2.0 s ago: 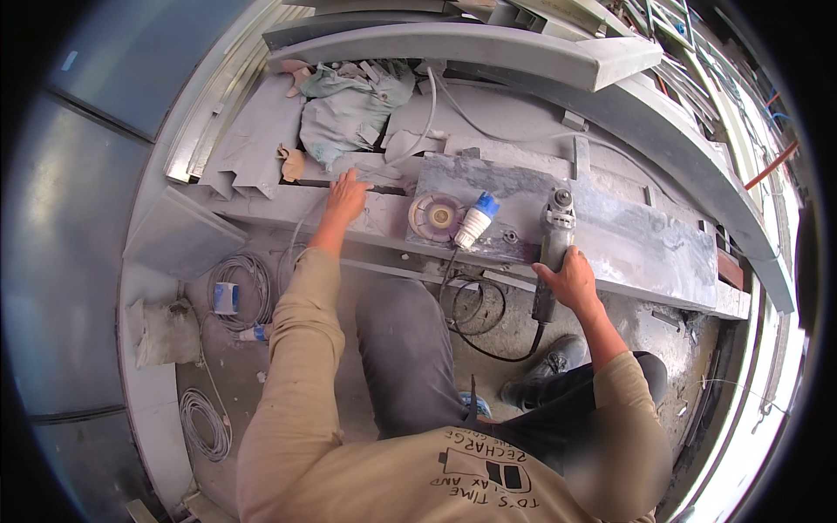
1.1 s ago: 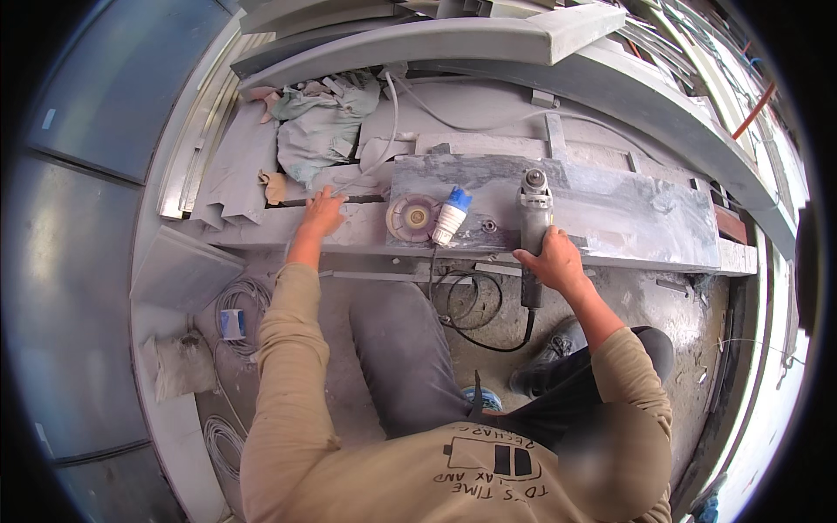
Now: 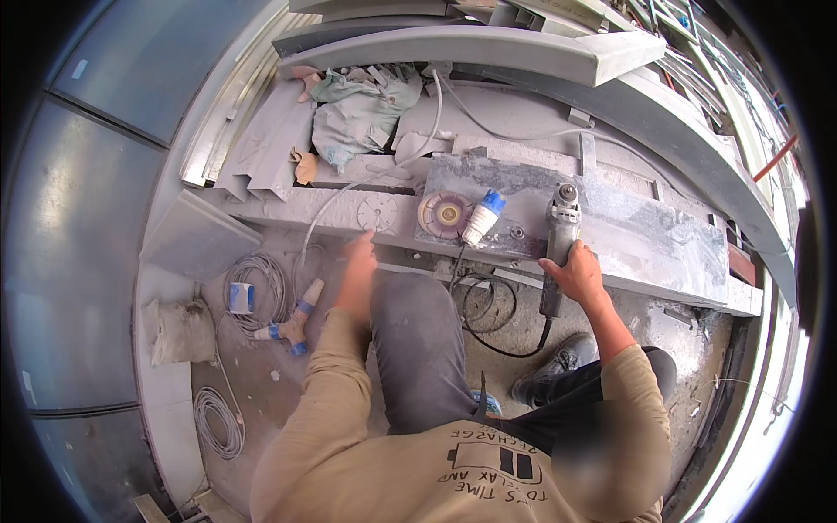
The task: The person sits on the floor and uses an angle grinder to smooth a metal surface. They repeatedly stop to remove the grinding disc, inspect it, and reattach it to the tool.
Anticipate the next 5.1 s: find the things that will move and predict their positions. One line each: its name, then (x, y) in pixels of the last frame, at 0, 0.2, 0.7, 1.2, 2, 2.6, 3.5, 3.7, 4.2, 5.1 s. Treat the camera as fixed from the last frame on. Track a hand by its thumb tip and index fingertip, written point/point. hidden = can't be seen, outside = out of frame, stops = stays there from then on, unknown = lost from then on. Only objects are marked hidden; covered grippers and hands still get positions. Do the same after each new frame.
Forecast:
gray segmented cutting disc: (378, 213) (378, 213) (343, 188) (351, 201) (327, 198) (382, 191) (440, 214) (439, 213) (441, 213) (428, 198)
left hand: (369, 229)/(367, 236) (362, 219)/(360, 224) (334, 195)/(329, 194) (339, 204)/(336, 204) (316, 200)/(312, 198) (370, 196)/(369, 193) (443, 222)/(417, 204) (444, 217)/(413, 196) (451, 224)/(416, 194) (420, 192)/(414, 176)
right hand: (543, 264)/(573, 255) (541, 263)/(571, 255) (541, 264)/(572, 255) (542, 263)/(572, 255) (542, 265)/(573, 256) (541, 263)/(571, 254) (537, 264)/(567, 253) (536, 263)/(566, 253) (536, 262)/(566, 252) (519, 260)/(545, 246)

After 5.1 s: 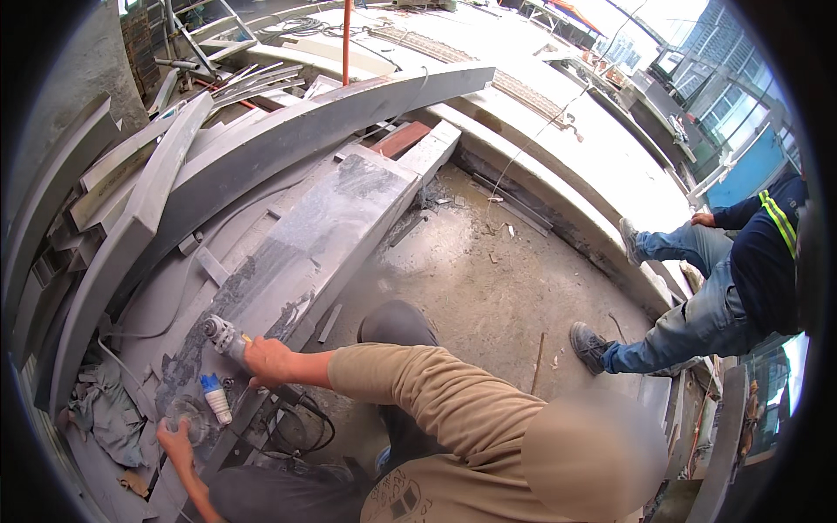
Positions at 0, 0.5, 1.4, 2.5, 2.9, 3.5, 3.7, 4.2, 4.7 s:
gray segmented cutting disc: (187, 420) (191, 419) (142, 345) (220, 297) (222, 300) (189, 327) (199, 333) stops
left hand: (180, 423)/(167, 417) (185, 421)/(174, 415) (107, 346)/(120, 324) (214, 309)/(222, 295) (247, 335)/(221, 303) (149, 335)/(180, 311) (162, 333)/(191, 311) (171, 336)/(187, 311) (167, 337)/(183, 314)
right hand: (256, 389)/(257, 358) (256, 388)/(256, 355) (261, 378)/(272, 350) (227, 325)/(209, 268) (218, 270)/(208, 291) (206, 355)/(202, 268) (215, 376)/(191, 285) (211, 372)/(195, 279) (216, 378)/(184, 297)

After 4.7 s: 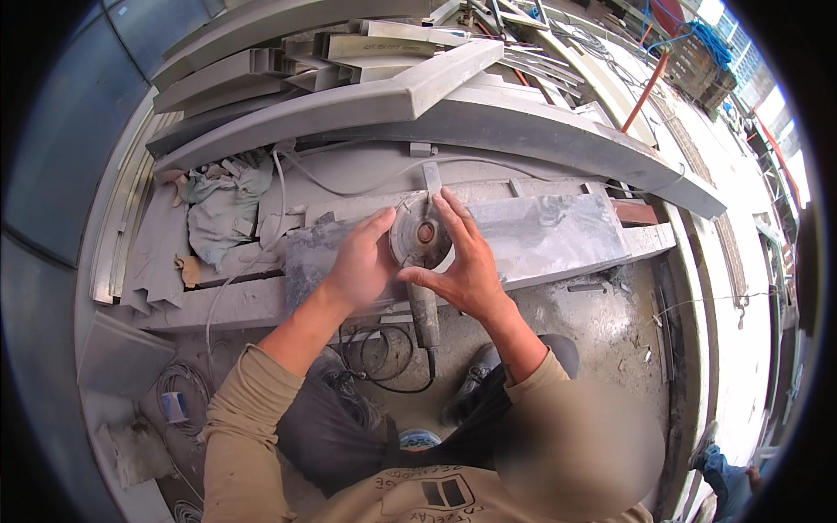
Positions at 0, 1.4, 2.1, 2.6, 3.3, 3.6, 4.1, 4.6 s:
gray segmented cutting disc: (421, 231) (404, 250) (418, 240) (431, 230) (435, 231) (430, 229) (420, 223) (428, 235)
left hand: (388, 210)/(421, 207) (393, 224)/(413, 225) (392, 223)/(419, 225) (409, 246)/(429, 223) (419, 255)/(427, 220) (406, 243)/(423, 213) (395, 225)/(413, 200) (399, 228)/(422, 211)
right hand: (402, 279)/(437, 196) (392, 287)/(427, 203) (399, 272)/(443, 198) (413, 254)/(450, 201) (422, 235)/(449, 211) (408, 255)/(459, 200) (402, 277)/(454, 189) (404, 277)/(442, 195)

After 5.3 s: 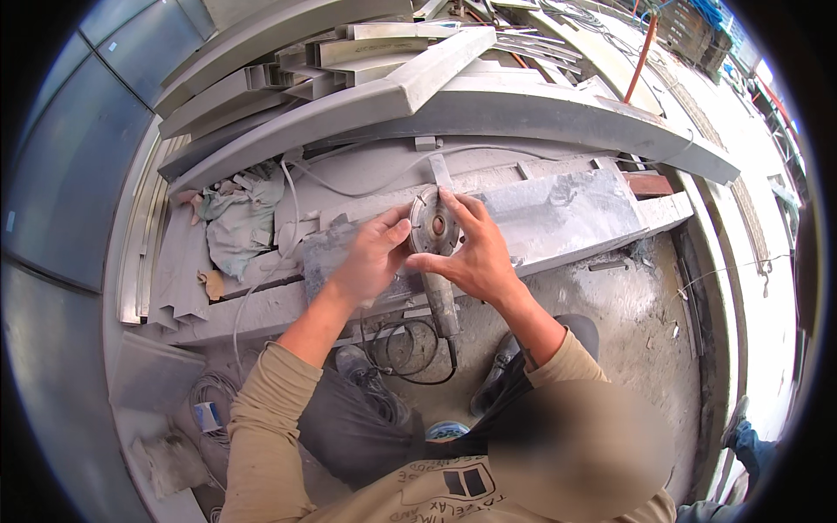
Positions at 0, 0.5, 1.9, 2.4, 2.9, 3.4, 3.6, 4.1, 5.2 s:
gray segmented cutting disc: (433, 225) (433, 225) (435, 231) (432, 225) (433, 224) (436, 221) (434, 222) (428, 221) (419, 202)
left hand: (407, 219)/(430, 205) (408, 220)/(434, 206) (428, 250)/(433, 217) (423, 242)/(431, 210) (417, 244)/(431, 212) (416, 239)/(430, 215) (415, 240)/(429, 215) (415, 240)/(427, 212) (373, 204)/(404, 188)
right hand: (413, 265)/(445, 191) (413, 268)/(446, 194) (417, 276)/(443, 196) (412, 272)/(443, 184) (410, 271)/(445, 185) (417, 251)/(453, 185) (413, 256)/(450, 188) (403, 260)/(441, 186) (460, 210)/(456, 211)

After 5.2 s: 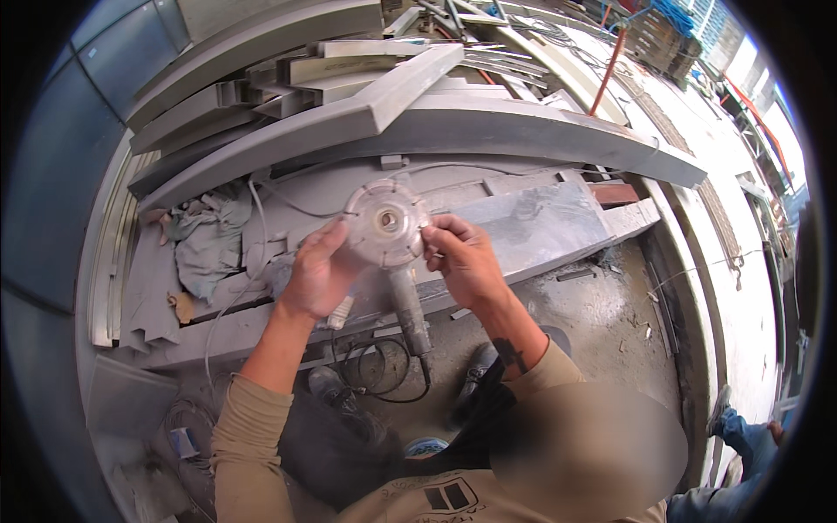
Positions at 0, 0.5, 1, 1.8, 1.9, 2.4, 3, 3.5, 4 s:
gray segmented cutting disc: (387, 222) (393, 226) (396, 223) (396, 219) (391, 220) (349, 201) (366, 228) (359, 240) (368, 259)
left hand: (342, 225)/(372, 209) (369, 243)/(380, 235) (377, 244)/(381, 236) (374, 244)/(378, 234) (376, 248)/(377, 235) (331, 228)/(337, 210) (344, 248)/(352, 232) (340, 250)/(346, 232) (354, 266)/(366, 251)
right hand: (428, 229)/(423, 230) (428, 230)/(425, 229) (431, 227)/(427, 226) (428, 225)/(427, 217) (429, 225)/(427, 217) (432, 206)/(423, 201) (388, 241)/(388, 225) (379, 259)/(378, 257) (374, 310)/(374, 237)

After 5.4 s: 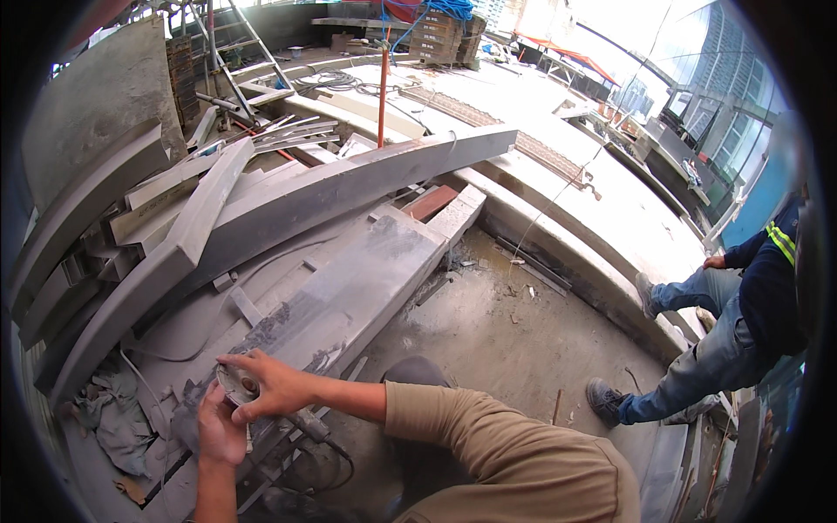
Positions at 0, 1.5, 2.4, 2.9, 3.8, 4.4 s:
left hand: (215, 386)/(230, 371) (211, 387)/(222, 380) (232, 400)/(222, 378) (216, 388)/(221, 374) (208, 389)/(211, 377) (227, 391)/(236, 380)
right hand: (243, 421)/(221, 355) (240, 420)/(223, 354) (245, 416)/(227, 345) (232, 417)/(220, 355) (233, 408)/(227, 351) (253, 427)/(244, 357)

